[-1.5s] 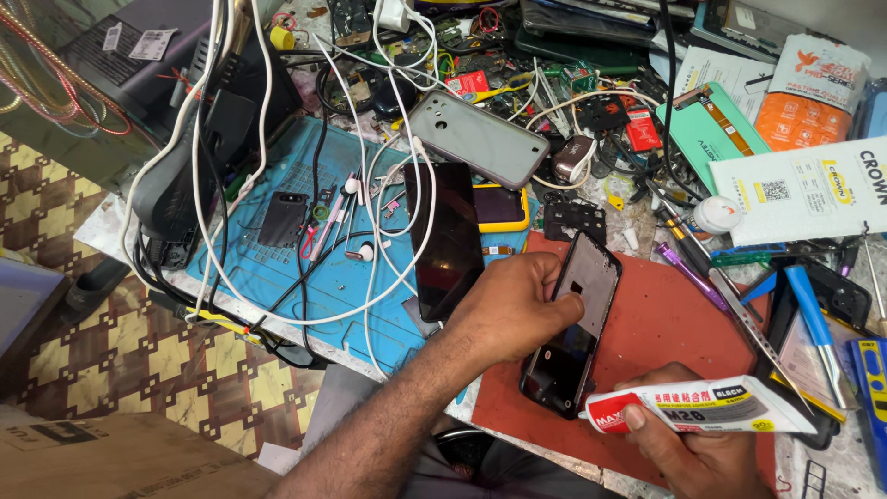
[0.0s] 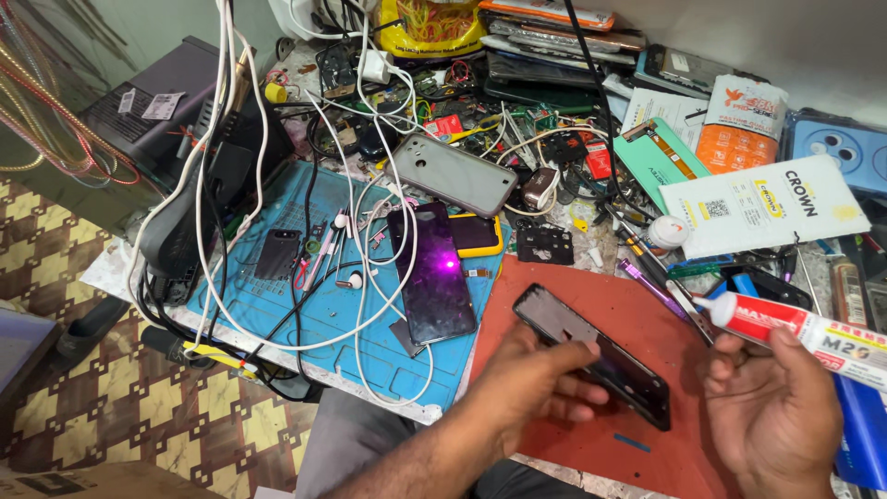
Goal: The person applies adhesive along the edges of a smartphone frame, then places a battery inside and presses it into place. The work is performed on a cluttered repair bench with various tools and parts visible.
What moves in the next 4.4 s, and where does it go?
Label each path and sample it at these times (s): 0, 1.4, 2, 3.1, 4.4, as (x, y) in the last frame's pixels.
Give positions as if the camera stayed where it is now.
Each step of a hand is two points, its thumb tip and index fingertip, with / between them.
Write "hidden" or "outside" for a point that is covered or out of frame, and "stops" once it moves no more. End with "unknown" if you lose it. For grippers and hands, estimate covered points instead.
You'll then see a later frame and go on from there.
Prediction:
smartphone frame: (593, 356) (521, 345) stops
M20 adhesive tube: (807, 337) (648, 305) (632, 311) (623, 322) (620, 329)
left hand: (587, 348)/(578, 335) (518, 422)/(514, 414) stops
right hand: (790, 334)/(759, 332) (598, 305)/(608, 302) (583, 313)/(594, 313) (577, 319)/(589, 318) (574, 326)/(585, 321)

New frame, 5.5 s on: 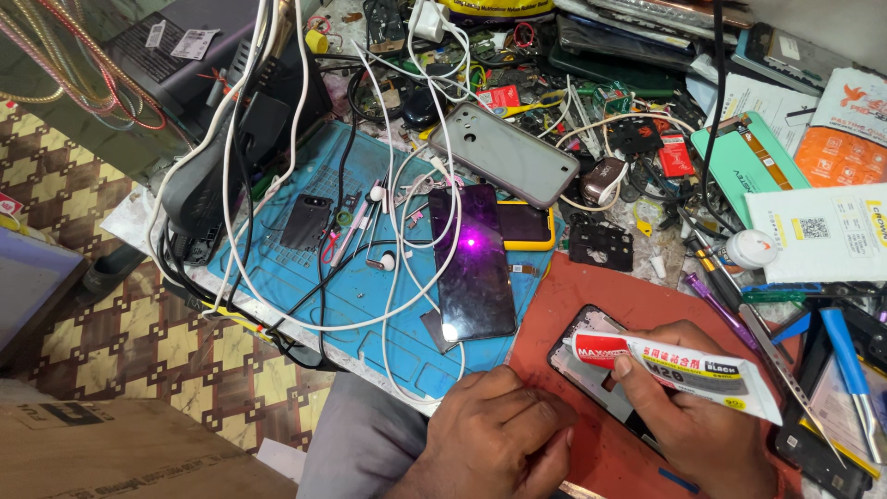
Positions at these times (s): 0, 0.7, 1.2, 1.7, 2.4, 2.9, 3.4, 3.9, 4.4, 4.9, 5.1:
smartphone frame: (621, 392) (621, 392) (621, 392) (621, 392) (621, 392) (621, 392) (621, 392) (630, 388) (636, 387) (647, 386) (652, 387)
M20 adhesive tube: (675, 370) (664, 378) (665, 380) (667, 380) outside outside outside outside outside outside outside
left hand: (561, 437)/(563, 423) (560, 441)/(565, 421) (562, 437)/(562, 421) (561, 438)/(562, 420) (575, 436)/(579, 422) (586, 407)/(588, 383) (594, 405)/(579, 311) (595, 406)/(580, 314) (595, 403)/(583, 313) stops
right hand: (621, 363)/(620, 349) (611, 372)/(613, 364) (613, 377)/(612, 365) (612, 376)/(610, 366) outside outside (864, 479)/(840, 483) outside outside (860, 492)/(876, 463) (869, 487)/(852, 487)

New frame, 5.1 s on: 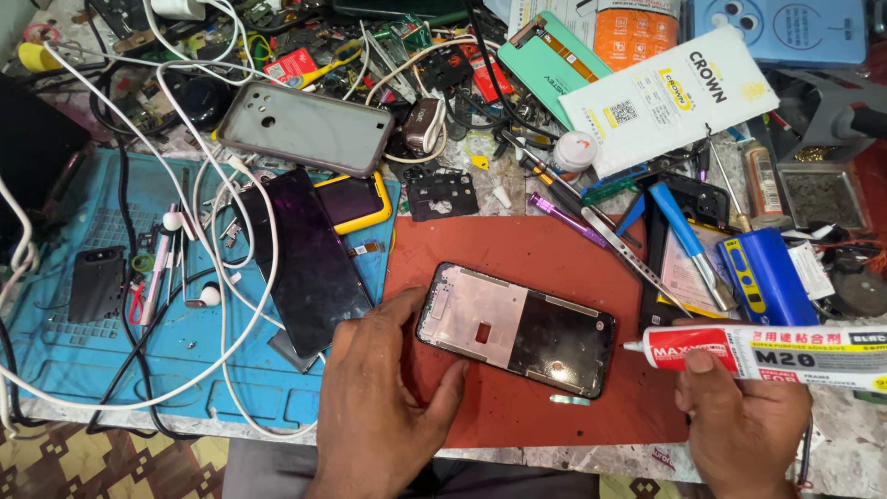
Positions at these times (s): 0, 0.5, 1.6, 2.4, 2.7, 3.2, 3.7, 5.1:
smartphone frame: (517, 330) (517, 328) (520, 331) (518, 393) stops
M20 adhesive tube: (769, 355) (751, 358) (775, 376) (594, 365) (415, 342) (390, 340) (449, 375) (460, 384)
small white tube cap: (502, 197) (502, 197) (502, 197) (502, 197) (502, 197) (508, 203) (562, 306) (555, 313)
left hand: (457, 374)/(422, 290) (458, 374)/(421, 291) (460, 375)/(419, 291) (533, 384)/(514, 323) (467, 336)/(449, 285) (477, 304)/(456, 275) (501, 337)/(476, 315) (497, 341)/(466, 328)
right hand: (699, 348)/(691, 351) (674, 353)/(663, 348) (708, 339)/(732, 304) (619, 281)/(604, 271) (512, 252)/(508, 217) (498, 225)/(496, 201) (557, 340)/(540, 308) (548, 343)/(549, 308)

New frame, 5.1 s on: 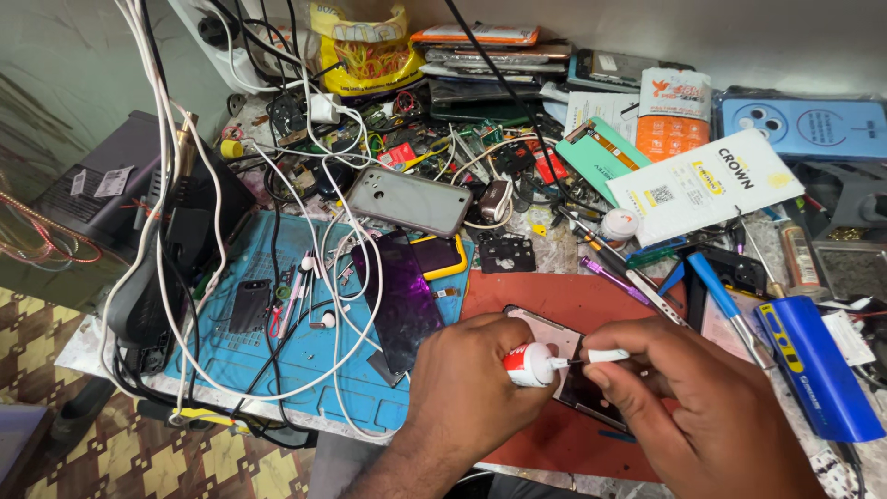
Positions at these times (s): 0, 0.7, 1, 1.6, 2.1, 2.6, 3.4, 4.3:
smartphone frame: (575, 380) (575, 380) (575, 380) (575, 380) (596, 377) (593, 381) (604, 394) (604, 394)
M20 adhesive tube: (529, 365) (546, 371) (532, 343) (573, 251) (547, 248) stops
small white tube cap: (607, 355) (596, 348) (592, 344) (604, 261) (614, 274) stops
phone screen with green backing: (601, 154) (601, 154) (601, 154) (601, 154) (593, 144) (620, 100) (621, 284) (869, 308)
left hand: (554, 371)/(527, 359) (553, 380)/(536, 357) (549, 361)/(530, 339) (551, 295)/(589, 233) (582, 394)/(609, 327) (583, 402)/(605, 350) (581, 248)/(624, 229) (646, 342)/(637, 328)
right hand: (600, 377)/(600, 346) (577, 363)/(593, 355) (589, 364)/(601, 354) (595, 255)/(593, 297) (586, 174)/(611, 133) (625, 85)/(622, 72) (641, 365)/(683, 264) (834, 364)/(781, 257)

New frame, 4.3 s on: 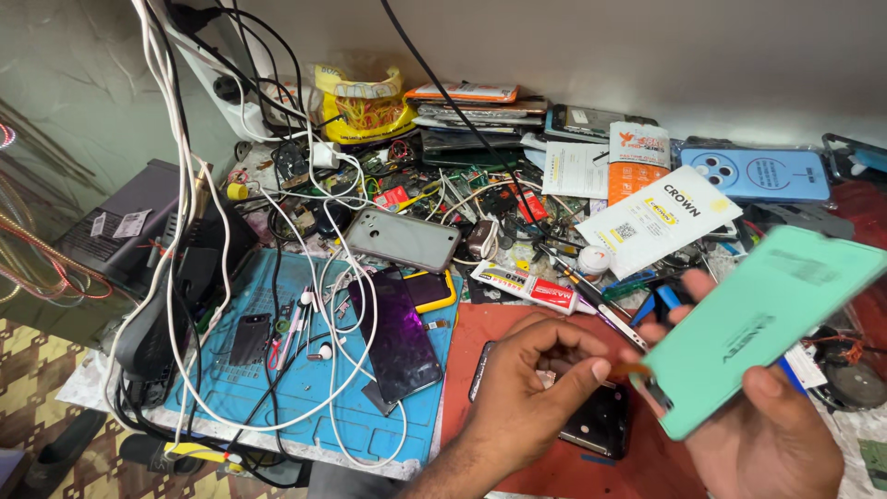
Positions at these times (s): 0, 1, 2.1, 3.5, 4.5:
smartphone frame: (575, 406) (563, 404) (532, 328) (550, 358) (550, 380)
phone screen with green backing: (759, 326) (802, 369) (701, 380) (613, 365) (539, 374)
left hand: (606, 365)/(600, 353) (558, 411)/(581, 382) (517, 341)/(510, 302) (538, 399)/(522, 321) (528, 404)/(532, 348)
right hand: (759, 380)/(720, 290) (806, 415)/(752, 324) (664, 436)/(719, 352) (602, 423)/(656, 337) (558, 441)/(600, 343)

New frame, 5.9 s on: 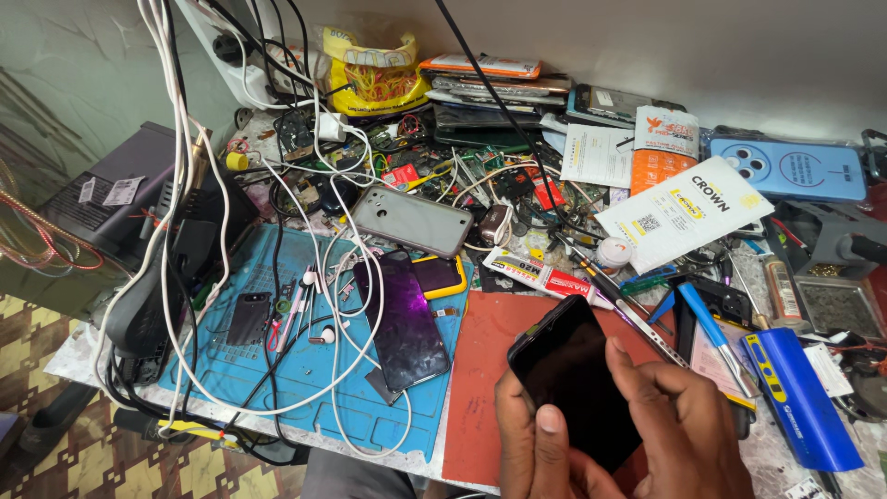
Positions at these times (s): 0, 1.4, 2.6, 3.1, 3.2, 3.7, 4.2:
smartphone frame: (579, 387) (600, 381) (529, 347) (535, 353) (534, 353) (564, 326) (562, 384)
phone screen with green backing: (582, 388) (602, 397) (529, 347) (535, 353) (534, 353) (564, 326) (559, 399)
left hand: (538, 401)/(548, 347) (574, 370)/(582, 350) (451, 298)/(447, 280) (453, 301)/(453, 284) (453, 301)/(453, 284) (483, 289)/(466, 262) (513, 413)/(500, 341)
right hand: (578, 456)/(617, 353) (643, 381)/(619, 358) (599, 407)/(593, 385) (591, 404)/(589, 399) (591, 403)/(589, 398) (615, 377)/(612, 351) (631, 416)/(615, 391)

